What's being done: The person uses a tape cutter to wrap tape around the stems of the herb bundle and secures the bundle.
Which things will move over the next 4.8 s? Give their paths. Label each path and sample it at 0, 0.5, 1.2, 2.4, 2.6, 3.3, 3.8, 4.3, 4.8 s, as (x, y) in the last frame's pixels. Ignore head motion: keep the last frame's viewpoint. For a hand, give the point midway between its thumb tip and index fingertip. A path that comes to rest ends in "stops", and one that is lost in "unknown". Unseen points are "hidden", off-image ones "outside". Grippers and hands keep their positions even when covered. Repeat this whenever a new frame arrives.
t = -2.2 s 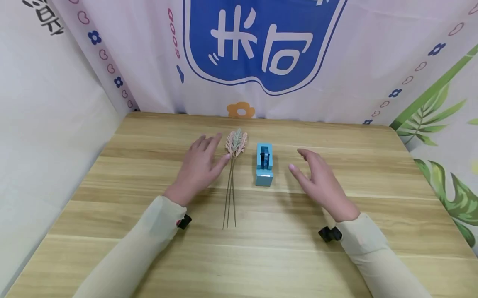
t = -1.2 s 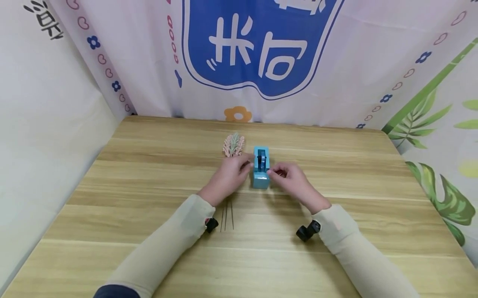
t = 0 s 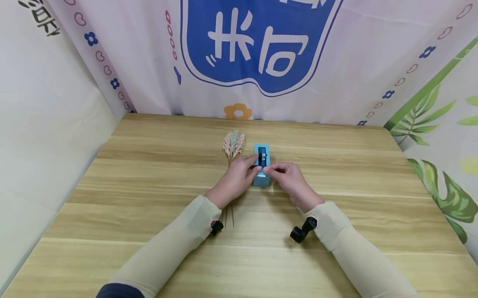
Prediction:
strip of clear tape: hidden hidden (263, 168) (263, 171) (263, 172) (263, 175) (264, 176) (265, 178) (266, 181)
right hand: (257, 170) (256, 167) (257, 167) (258, 172) (259, 173) (258, 179) (258, 182) (257, 187) (257, 191)

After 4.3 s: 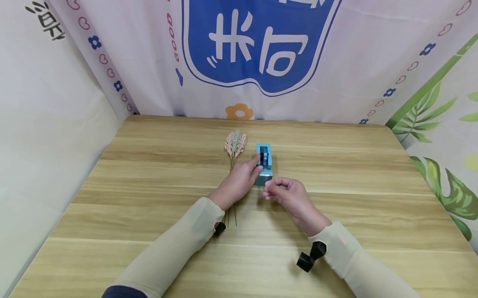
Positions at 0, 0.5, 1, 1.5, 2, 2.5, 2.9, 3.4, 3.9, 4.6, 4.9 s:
strip of clear tape: (267, 177) (267, 180) (267, 181) (267, 182) (268, 185) (267, 186) stops
left hand: (255, 160) (255, 160) (255, 160) (255, 159) (255, 160) (255, 159) (256, 160) (256, 159) (256, 159) (255, 158) (240, 156)
right hand: (259, 186) (259, 190) (258, 193) (259, 195) (259, 199) (258, 202) (259, 204) (258, 208) (258, 211) stops

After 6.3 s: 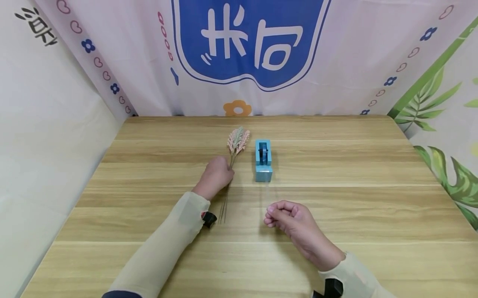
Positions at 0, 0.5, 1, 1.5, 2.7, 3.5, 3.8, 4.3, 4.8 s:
pink and green herb bundle: (232, 161) (231, 152) (233, 148) (231, 140) (211, 164) (213, 193) (220, 196) (243, 194) (267, 189)
left hand: (222, 172) (221, 167) (221, 158) (217, 154) (189, 180) (187, 202) (195, 204) (216, 202) (241, 195)
right hand: (261, 212) (260, 212) (260, 212) (260, 211) (263, 209) (267, 197) stops

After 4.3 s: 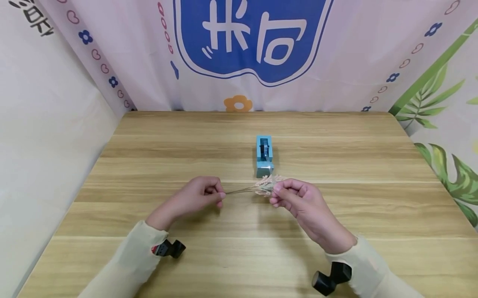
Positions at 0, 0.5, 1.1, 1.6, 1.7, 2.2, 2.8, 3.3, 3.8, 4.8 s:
pink and green herb bundle: (244, 190) (269, 186) (280, 184) (286, 188) stops
strip of clear tape: (272, 176) (272, 178) (270, 182) (268, 185) (268, 186) (267, 194) (266, 196) (266, 196) (266, 195) (268, 200)
left hand: (217, 198) (242, 191) (253, 190) (257, 192) (257, 193) (257, 194) (256, 193) stops
right hand: (267, 190) (267, 193) (263, 200) (261, 203) (261, 204) (260, 205) (259, 205) (259, 203) (260, 201) (265, 216)

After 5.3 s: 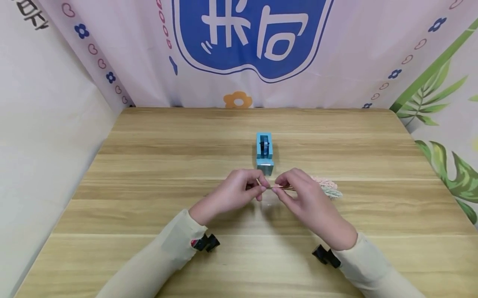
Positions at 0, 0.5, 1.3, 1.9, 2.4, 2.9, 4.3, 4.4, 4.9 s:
strip of clear tape: (268, 196) (266, 192) (266, 188) (265, 184) (265, 185) (265, 186) stops

